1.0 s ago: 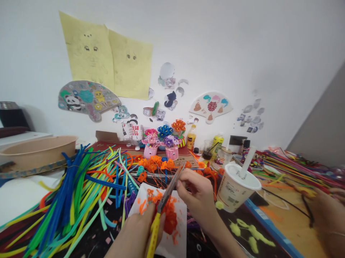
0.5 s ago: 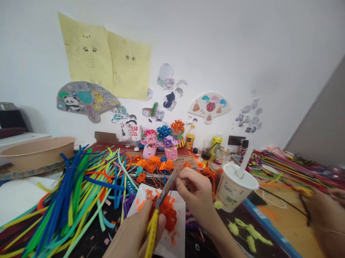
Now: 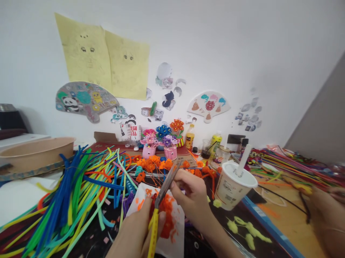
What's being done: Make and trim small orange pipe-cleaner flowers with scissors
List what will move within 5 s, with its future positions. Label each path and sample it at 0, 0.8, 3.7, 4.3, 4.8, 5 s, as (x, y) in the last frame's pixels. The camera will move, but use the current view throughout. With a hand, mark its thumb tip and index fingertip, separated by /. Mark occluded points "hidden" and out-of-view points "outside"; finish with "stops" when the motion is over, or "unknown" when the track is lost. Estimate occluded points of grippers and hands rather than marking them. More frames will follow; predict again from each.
scissors with yellow and red handles: (157, 204) (157, 203) (158, 206) (137, 186) (131, 191) (134, 181)
orange pipe-cleaner flower with thin stem: (167, 224) (166, 224) (163, 220) (170, 233) (174, 231) (170, 225)
left hand: (162, 209)/(159, 218) (156, 208)/(157, 213) (155, 211)/(155, 209) (135, 199)/(131, 196) (103, 204)/(122, 185) (137, 190)/(133, 194)
right hand: (172, 184)/(177, 196) (173, 185)/(176, 195) (175, 179)/(176, 188) (182, 173)/(183, 181) (189, 167)/(188, 173) (188, 165)/(187, 170)

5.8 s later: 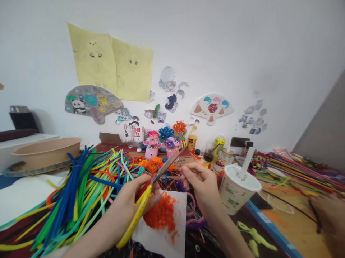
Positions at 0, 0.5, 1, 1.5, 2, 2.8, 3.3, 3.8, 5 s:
scissors with yellow and red handles: (152, 183) (149, 187) (153, 194) (153, 194) (153, 196) (154, 196) (153, 197) (154, 197) (145, 191)
orange pipe-cleaner flower with thin stem: (155, 195) (158, 191) (156, 203) (157, 203) (157, 204) (158, 204) (158, 205) (159, 205) (157, 196)
left hand: (164, 193)/(156, 195) (150, 197)/(143, 195) (153, 208)/(147, 205) (154, 209)/(146, 205) (154, 209)/(148, 207) (154, 210)/(150, 207) (154, 212)/(149, 209) (155, 214)/(149, 213) (149, 202)/(147, 200)
right hand: (183, 167)/(182, 172) (198, 161)/(199, 169) (200, 162)/(200, 169) (201, 162)/(200, 169) (201, 163)/(200, 169) (200, 162)/(199, 169) stops

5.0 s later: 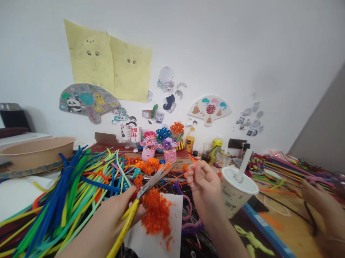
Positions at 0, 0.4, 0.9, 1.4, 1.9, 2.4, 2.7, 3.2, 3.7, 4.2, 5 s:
scissors with yellow and red handles: (140, 195) (146, 202) (147, 203) (146, 204) (144, 193) (145, 198) (146, 202) (141, 200) (146, 205) (147, 206) (131, 186)
orange pipe-cleaner flower with thin stem: (151, 200) (152, 210) (152, 211) (152, 212) (149, 217) (145, 245) (152, 238) (144, 246) (153, 250) (159, 247) (149, 212)
left hand: (143, 207)/(142, 204) (149, 219)/(146, 218) (150, 218)/(147, 224) (151, 217)/(147, 225) (151, 204)/(144, 214) (162, 203)/(145, 222) (161, 210)/(148, 223) (159, 206)/(146, 228) (164, 218)/(148, 234) (163, 224)/(150, 240) (148, 195)/(143, 205)
right hand: (194, 166)/(194, 171) (191, 167)/(190, 170) (191, 168)/(190, 171) (192, 168)/(191, 171) (186, 169)/(185, 174) (179, 171)/(176, 177) (179, 171)/(174, 178) (161, 190)/(161, 192) (169, 179)/(168, 192) (167, 181)/(168, 195) (160, 194)/(160, 203)

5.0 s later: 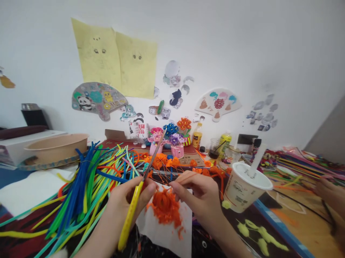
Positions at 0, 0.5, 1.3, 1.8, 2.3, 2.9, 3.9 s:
scissors with yellow and red handles: (144, 178) (154, 179) (156, 185) (153, 184) (147, 187) (147, 180) (150, 180)
orange pipe-cleaner flower with thin stem: (162, 202) (159, 198) (160, 199) (158, 197) (156, 199) (153, 192) (156, 192)
left hand: (160, 187)/(155, 196) (166, 200)/(155, 195) (171, 206)/(163, 202) (169, 205)/(158, 206) (165, 198)/(162, 201) (163, 192)/(151, 202) (159, 198)/(152, 200)
right hand: (172, 186)/(173, 194) (173, 188)/(171, 199) (175, 176)/(172, 189) (184, 165)/(181, 177) (175, 174)/(174, 186) (189, 163)/(188, 169) (154, 200)/(153, 189)

